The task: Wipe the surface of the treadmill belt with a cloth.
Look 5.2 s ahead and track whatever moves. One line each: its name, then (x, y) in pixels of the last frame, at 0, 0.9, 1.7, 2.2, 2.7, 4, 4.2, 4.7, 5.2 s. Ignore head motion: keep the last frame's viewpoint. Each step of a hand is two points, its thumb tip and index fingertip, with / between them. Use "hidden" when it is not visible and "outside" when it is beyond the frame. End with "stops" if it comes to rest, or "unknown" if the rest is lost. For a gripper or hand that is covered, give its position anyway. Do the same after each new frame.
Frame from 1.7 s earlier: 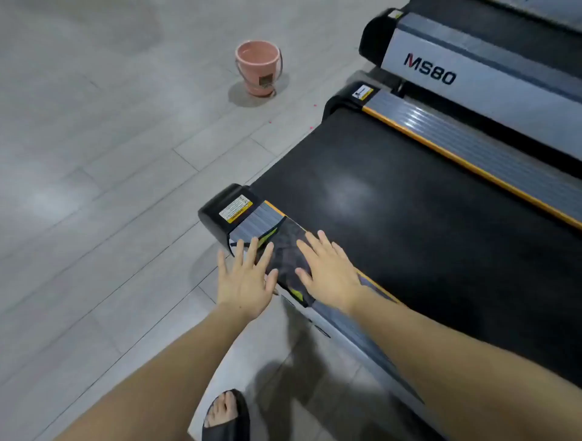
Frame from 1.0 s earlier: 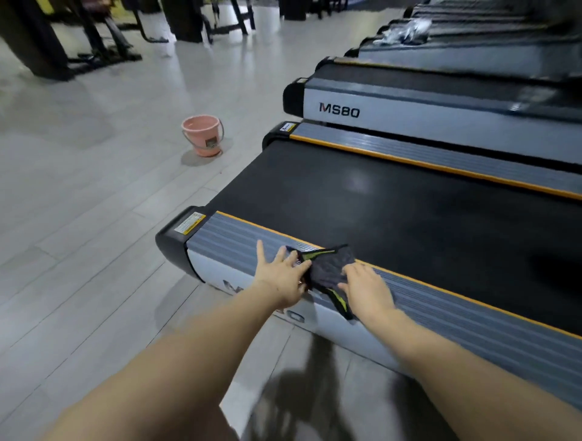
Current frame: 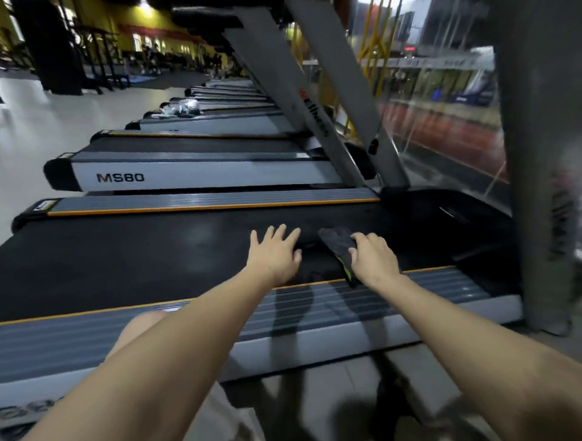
dark gray cloth with green patch: (344, 252) (367, 225) (357, 231) (356, 219) (358, 215) (375, 207) (347, 210) (346, 208) (364, 206)
left hand: (298, 247)/(297, 227) (325, 234)/(322, 216) (318, 245)/(318, 229) (319, 230)/(319, 220) (335, 213)/(336, 208) (334, 214)/(330, 208) stops
right hand: (351, 247)/(354, 236) (373, 224)/(376, 216) (364, 228)/(366, 221) (362, 218)/(365, 213) (359, 210)/(363, 204) (369, 205)/(369, 202) (342, 212)/(339, 209) (341, 209)/(340, 207) (358, 207)/(363, 199)

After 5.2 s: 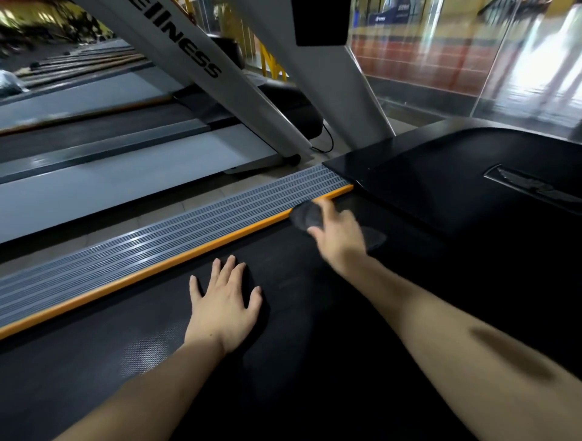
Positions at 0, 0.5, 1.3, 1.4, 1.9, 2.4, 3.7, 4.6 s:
dark gray cloth with green patch: (326, 223) (348, 216) (297, 248) (345, 218) (327, 234) (310, 254) (384, 226) (320, 269)
left hand: (257, 283)/(243, 260) (263, 289)/(255, 264) (262, 287)/(247, 260) (263, 286)/(247, 260) (264, 289)/(248, 260) (266, 290)/(247, 259) (268, 289)/(248, 259) (267, 294)/(256, 271)
right hand: (312, 228)/(319, 205) (339, 214)/(342, 205) (297, 253)/(296, 238) (346, 220)/(345, 210) (325, 237)/(324, 226) (311, 261)/(311, 248) (382, 223)/(388, 213) (325, 277)/(328, 263)

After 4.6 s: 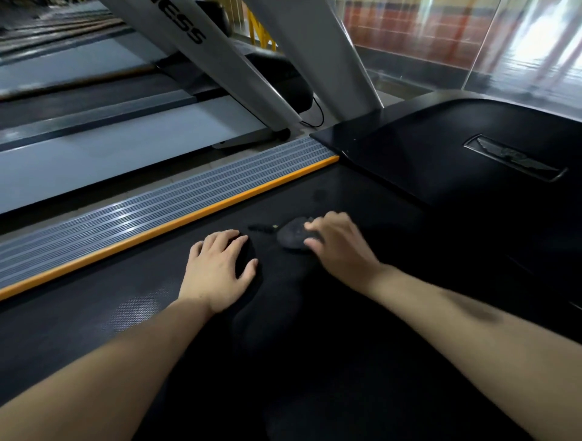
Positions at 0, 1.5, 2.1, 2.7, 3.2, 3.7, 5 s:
dark gray cloth with green patch: (305, 235) (347, 228) (330, 245) (314, 262) (340, 257) (366, 244) (365, 262)
left hand: (254, 257)/(243, 237) (284, 282)/(269, 260) (284, 283)/(269, 261) (286, 284)/(271, 260) (285, 284)/(272, 260) (287, 284)/(276, 264) (314, 339)/(300, 301)
right hand: (309, 241)/(312, 229) (347, 234)/(350, 226) (338, 256)/(340, 244) (321, 269)/(322, 253) (345, 266)/(345, 251) (368, 253)/(370, 240) (365, 267)/(365, 250)

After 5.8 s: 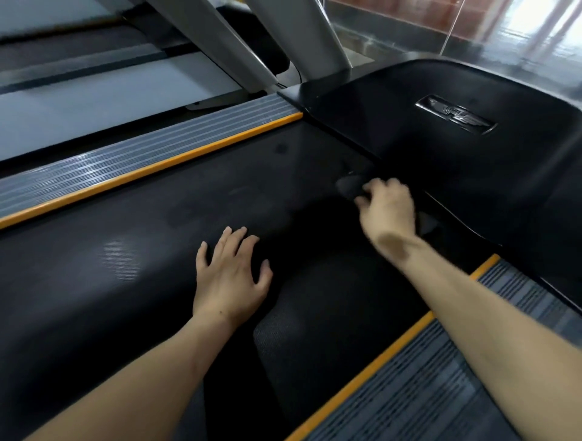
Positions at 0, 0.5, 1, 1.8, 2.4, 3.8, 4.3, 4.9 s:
dark gray cloth with green patch: (368, 195) (379, 193) (392, 194) (324, 260) (347, 240) (299, 303) (249, 210) (212, 175)
left hand: (266, 261)/(255, 238) (266, 261)/(255, 239) (266, 260)/(254, 238) (264, 260)/(254, 237) (266, 261)/(255, 238) (236, 286)/(236, 264) (173, 254)/(175, 234) (109, 240)/(116, 224)
right hand: (361, 201)/(371, 191) (374, 198)/(383, 186) (392, 200)/(403, 188) (317, 270)/(322, 254) (343, 245)/(349, 231) (298, 307)/(305, 290) (253, 213)/(260, 204) (207, 169)/(213, 162)

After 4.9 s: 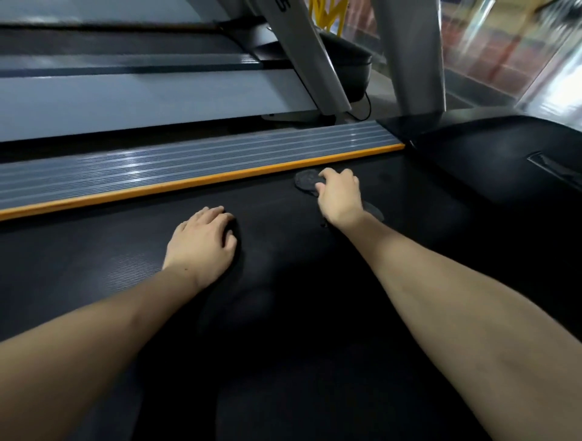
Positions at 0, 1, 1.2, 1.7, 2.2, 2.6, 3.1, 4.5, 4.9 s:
dark gray cloth with green patch: (322, 188) (306, 181) (277, 186) (315, 182) (329, 181) (240, 206) (215, 218) (314, 209) (319, 215)
left hand: (228, 232)/(231, 217) (172, 240)/(164, 219) (173, 240)/(163, 218) (172, 240)/(164, 219) (171, 240)/(162, 219) (170, 241)/(161, 222) (170, 243)/(161, 221) (171, 244)/(161, 223) (164, 249)/(166, 237)
right hand: (321, 181)/(324, 175) (303, 179)/(305, 171) (273, 184)/(278, 186) (311, 181)/(314, 183) (329, 179)/(332, 175) (236, 209)/(237, 196) (207, 223)/(206, 208) (307, 219)/(313, 205) (316, 224)/(320, 209)

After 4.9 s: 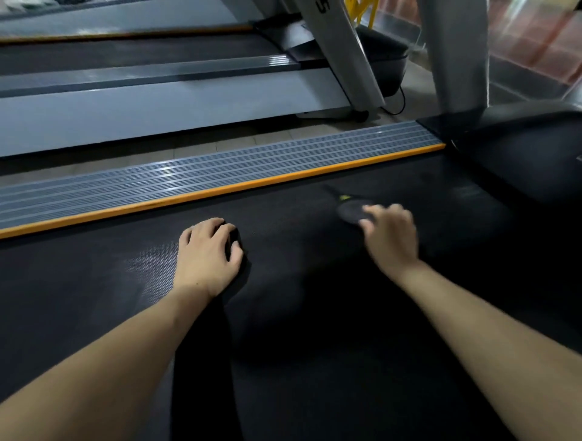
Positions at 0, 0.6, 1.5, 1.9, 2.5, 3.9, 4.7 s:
dark gray cloth with green patch: (366, 216) (358, 238) (302, 253) (390, 230) (391, 239) (333, 278) (408, 283)
left hand: (234, 244)/(232, 234) (245, 299)/(243, 268) (247, 299)/(241, 269) (248, 298)/(240, 271) (250, 298)/(240, 269) (250, 300)/(240, 274) (243, 339)/(244, 312)
right hand: (363, 224)/(367, 210) (366, 246)/(364, 238) (305, 260)/(299, 243) (398, 232)/(393, 219) (399, 244)/(391, 228) (341, 291)/(325, 269) (400, 279)/(393, 262)

